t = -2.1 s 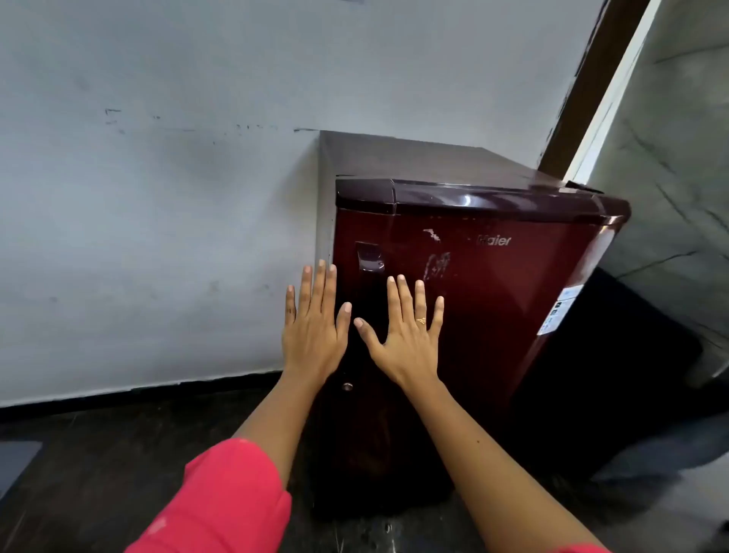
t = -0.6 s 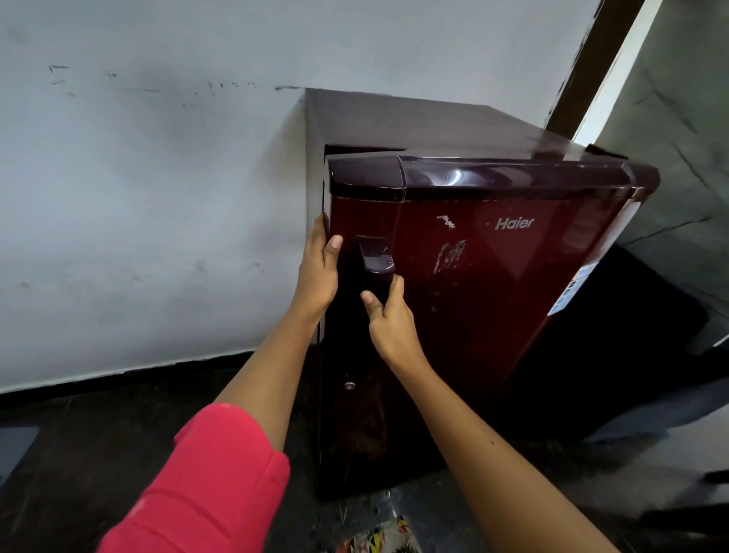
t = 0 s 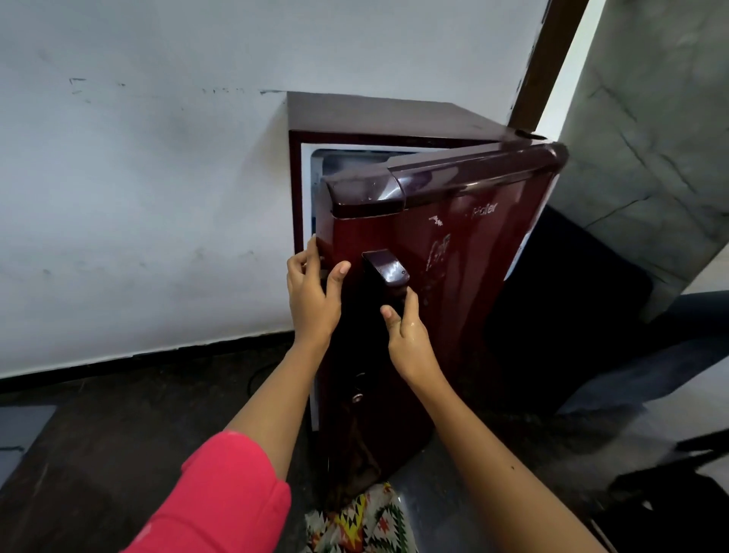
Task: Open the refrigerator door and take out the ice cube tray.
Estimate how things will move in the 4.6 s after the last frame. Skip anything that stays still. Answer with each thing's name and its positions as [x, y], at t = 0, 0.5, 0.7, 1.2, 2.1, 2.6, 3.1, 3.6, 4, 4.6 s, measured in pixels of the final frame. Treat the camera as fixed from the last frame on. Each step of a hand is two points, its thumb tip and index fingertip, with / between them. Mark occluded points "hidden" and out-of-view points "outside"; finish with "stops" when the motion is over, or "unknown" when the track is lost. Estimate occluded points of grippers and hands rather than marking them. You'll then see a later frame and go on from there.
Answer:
maroon refrigerator door: [424, 296] [486, 355] [516, 381] [591, 425] [613, 397] [585, 358] stops
left hand: [343, 255]/[312, 233] [476, 345]/[409, 297] [534, 389]/[466, 330] [585, 425]/[576, 366] [710, 472]/[702, 398] [456, 381]/[443, 340] [385, 310]/[369, 290] [372, 239]/[358, 218] [365, 196]/[342, 172] [359, 199]/[336, 182]
right hand: [381, 305]/[395, 280] [520, 376]/[528, 337] [589, 407]/[596, 366] [662, 470]/outside outside [492, 392]/[507, 359] [403, 316]/[421, 293] [394, 241]/[403, 227] [387, 198]/[408, 176] [390, 197]/[422, 180]

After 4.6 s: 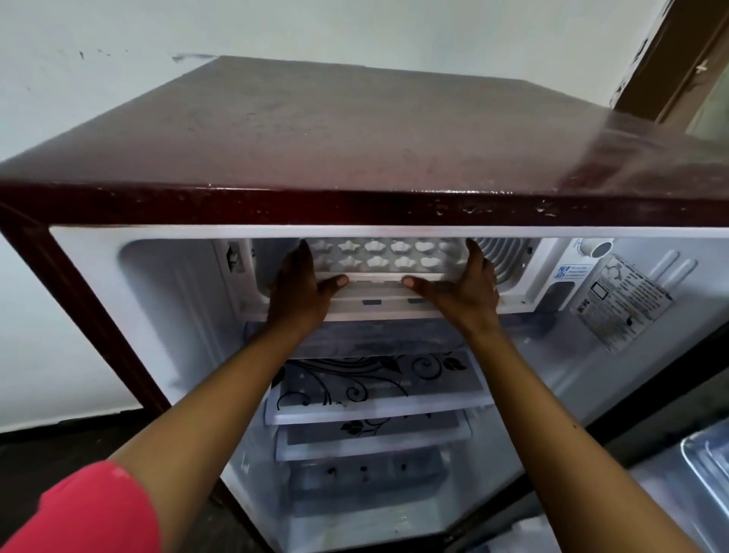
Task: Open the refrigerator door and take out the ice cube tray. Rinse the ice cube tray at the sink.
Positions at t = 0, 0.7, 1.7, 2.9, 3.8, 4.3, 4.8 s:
white ice cube tray: [385, 255] [399, 376] hidden hidden hidden hidden hidden
left hand: [342, 273]/[302, 235] [329, 429]/[275, 342] unknown
right hand: [405, 276]/[470, 235] [428, 448]/[539, 371] unknown

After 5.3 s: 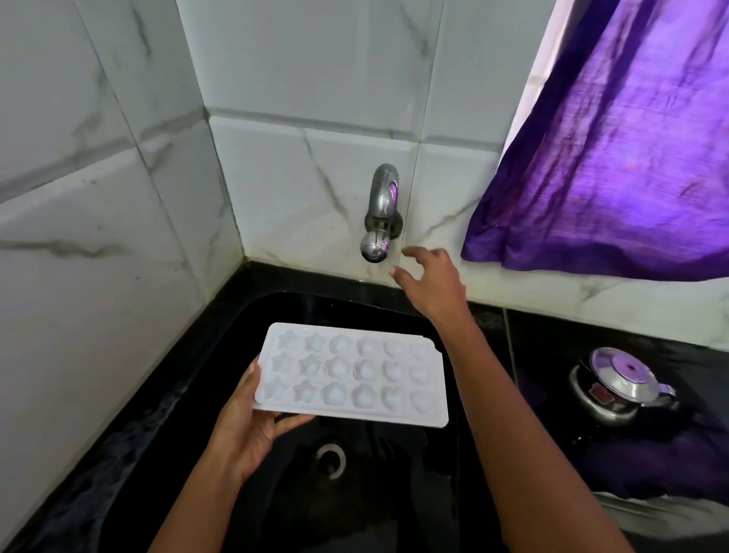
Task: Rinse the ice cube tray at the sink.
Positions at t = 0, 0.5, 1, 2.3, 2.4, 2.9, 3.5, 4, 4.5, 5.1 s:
white ice cube tray: [351, 373] [348, 351] [343, 345] [371, 336] [354, 332] [355, 336] [345, 347] [367, 347] [342, 342] [303, 348]
left hand: [264, 357]/[287, 348] [269, 338]/[290, 331] [269, 338]/[288, 330] [296, 333]/[314, 326] [283, 329]/[299, 320] [282, 333]/[302, 328] [286, 327]/[308, 329] [315, 341]/[329, 337] [279, 326]/[307, 337] [242, 356]/[259, 349]
right hand: [391, 266]/[402, 247] [387, 268]/[369, 245] [371, 292]/[379, 252] [303, 355]/[303, 322] [336, 346]/[340, 315] [329, 380]/[316, 354] [374, 311]/[371, 307] [303, 345]/[305, 320] [388, 296]/[408, 279] [383, 334]/[376, 319]

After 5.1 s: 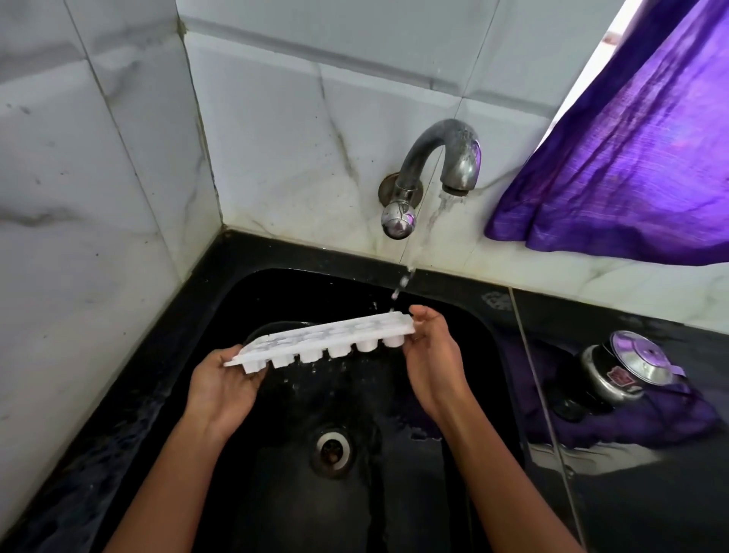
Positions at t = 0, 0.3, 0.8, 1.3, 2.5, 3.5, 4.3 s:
white ice cube tray: [322, 341] [326, 342] [371, 342] [413, 345] [434, 314] [329, 298] [404, 330]
left hand: [245, 352]/[265, 342] [246, 368]/[263, 322] [293, 329]/[302, 307] [337, 327]/[342, 306] [362, 299]/[367, 283] [244, 287]/[269, 284] [327, 305]/[344, 301]
right hand: [415, 323]/[409, 307] [420, 354]/[417, 316] [458, 377]/[460, 332] [498, 380]/[497, 339] [512, 341]/[512, 308] [411, 318]/[411, 281] [483, 313]/[482, 278]

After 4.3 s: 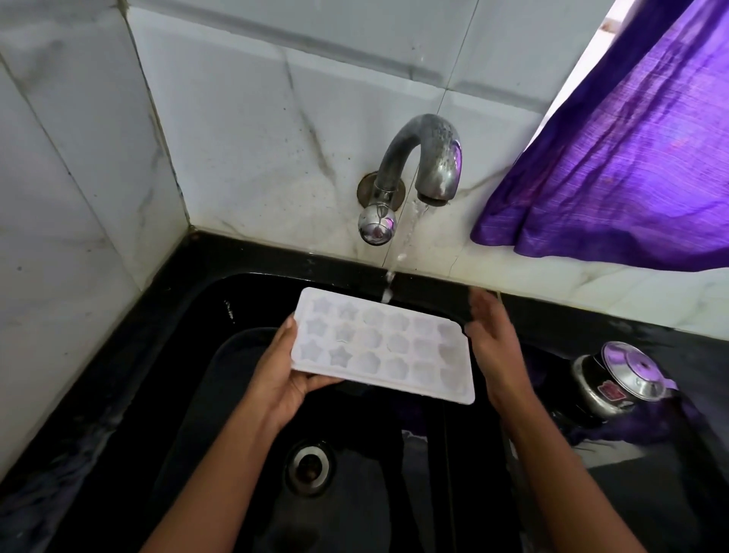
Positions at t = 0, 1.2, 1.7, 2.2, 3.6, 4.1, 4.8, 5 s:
white ice cube tray: [383, 344] [314, 340] [324, 346] [326, 346] [332, 344] [338, 348] stops
left hand: [298, 318]/[318, 312] [212, 324]/[229, 302] [221, 330]/[238, 306] [218, 325]/[251, 321] [232, 323]/[235, 297] [235, 325]/[240, 300] [235, 329]/[240, 303] [233, 331]/[238, 304]
right hand: [468, 326]/[467, 287] [372, 232]/[383, 204] [416, 334]/[399, 310] [410, 333]/[392, 314] [417, 332]/[407, 310] [396, 332]/[375, 307] [397, 337]/[376, 311] [409, 336]/[382, 308]

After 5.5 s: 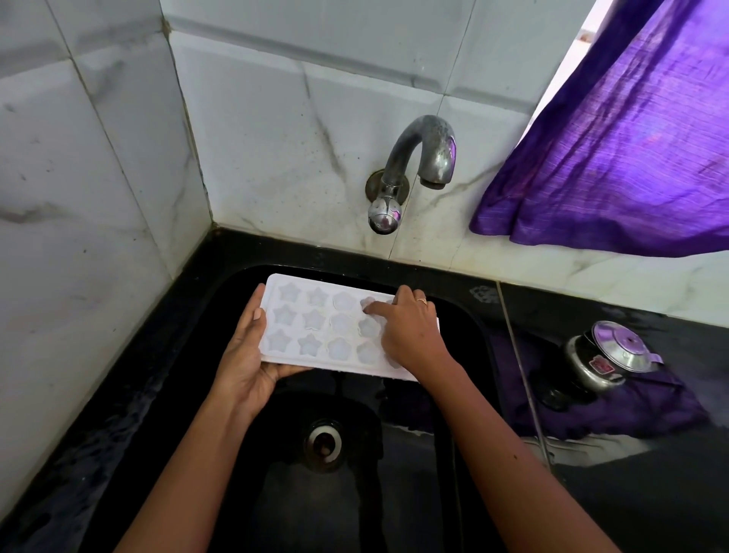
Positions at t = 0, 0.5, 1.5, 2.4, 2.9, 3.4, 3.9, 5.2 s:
white ice cube tray: [354, 327] [357, 324] [359, 325] [360, 325] [364, 328] [365, 328] [370, 334] [353, 339]
left hand: [265, 305]/[267, 284] [268, 304]/[271, 284] [273, 305]/[276, 285] [270, 306]/[273, 284] [275, 311]/[278, 288] [276, 311]/[280, 289] [280, 315]/[286, 293] [260, 322]/[265, 301]
right hand: [389, 315]/[359, 294] [388, 311]/[364, 293] [371, 311]/[346, 291] [374, 309]/[343, 283] [345, 312]/[318, 291] [345, 311]/[319, 292] [321, 309]/[297, 287] [432, 351]/[415, 329]

